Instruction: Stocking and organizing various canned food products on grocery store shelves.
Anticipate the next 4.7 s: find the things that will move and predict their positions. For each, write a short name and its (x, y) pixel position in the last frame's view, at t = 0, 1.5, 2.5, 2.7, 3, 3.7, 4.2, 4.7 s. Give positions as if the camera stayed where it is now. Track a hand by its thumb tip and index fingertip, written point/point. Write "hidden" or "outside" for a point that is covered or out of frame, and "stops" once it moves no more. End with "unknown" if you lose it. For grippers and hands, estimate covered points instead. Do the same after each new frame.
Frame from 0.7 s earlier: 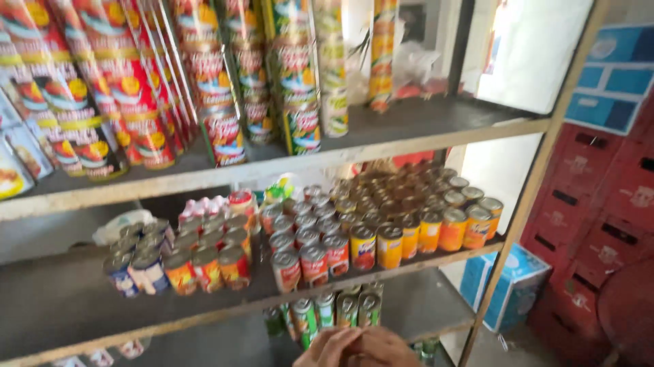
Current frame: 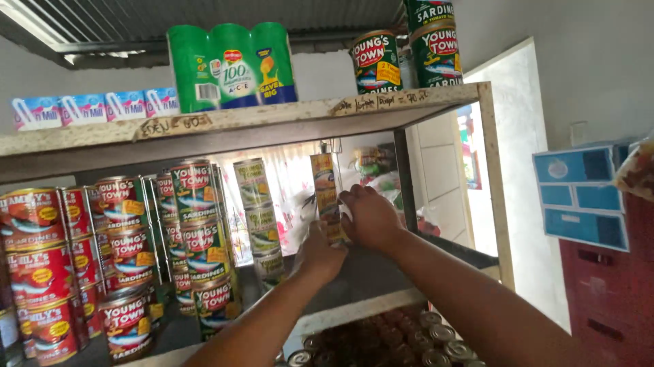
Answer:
stack of yellow Wow Ulam cans: (326, 199) (355, 200) (274, 364) outside outside outside outside outside
left hand: (343, 245)/(324, 222) (370, 238)/(340, 219) outside/(233, 362) outside outside outside outside outside
right hand: (344, 218)/(340, 201) (345, 174)/(358, 157) (271, 294)/(271, 274) outside outside outside outside outside

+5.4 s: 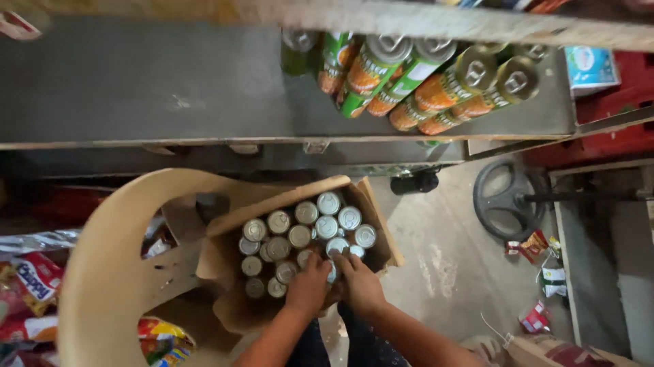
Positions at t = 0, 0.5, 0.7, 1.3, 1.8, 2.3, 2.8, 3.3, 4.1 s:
single pale green Young's Town can: hidden hidden hidden hidden hidden outside hidden hidden (446, 281)
left hand: (326, 280)/(327, 264) (327, 248)/(322, 239) (343, 216)/(338, 219) unknown
right hand: (340, 278)/(335, 255) (336, 256)/(333, 245) (371, 233)/(369, 229) unknown

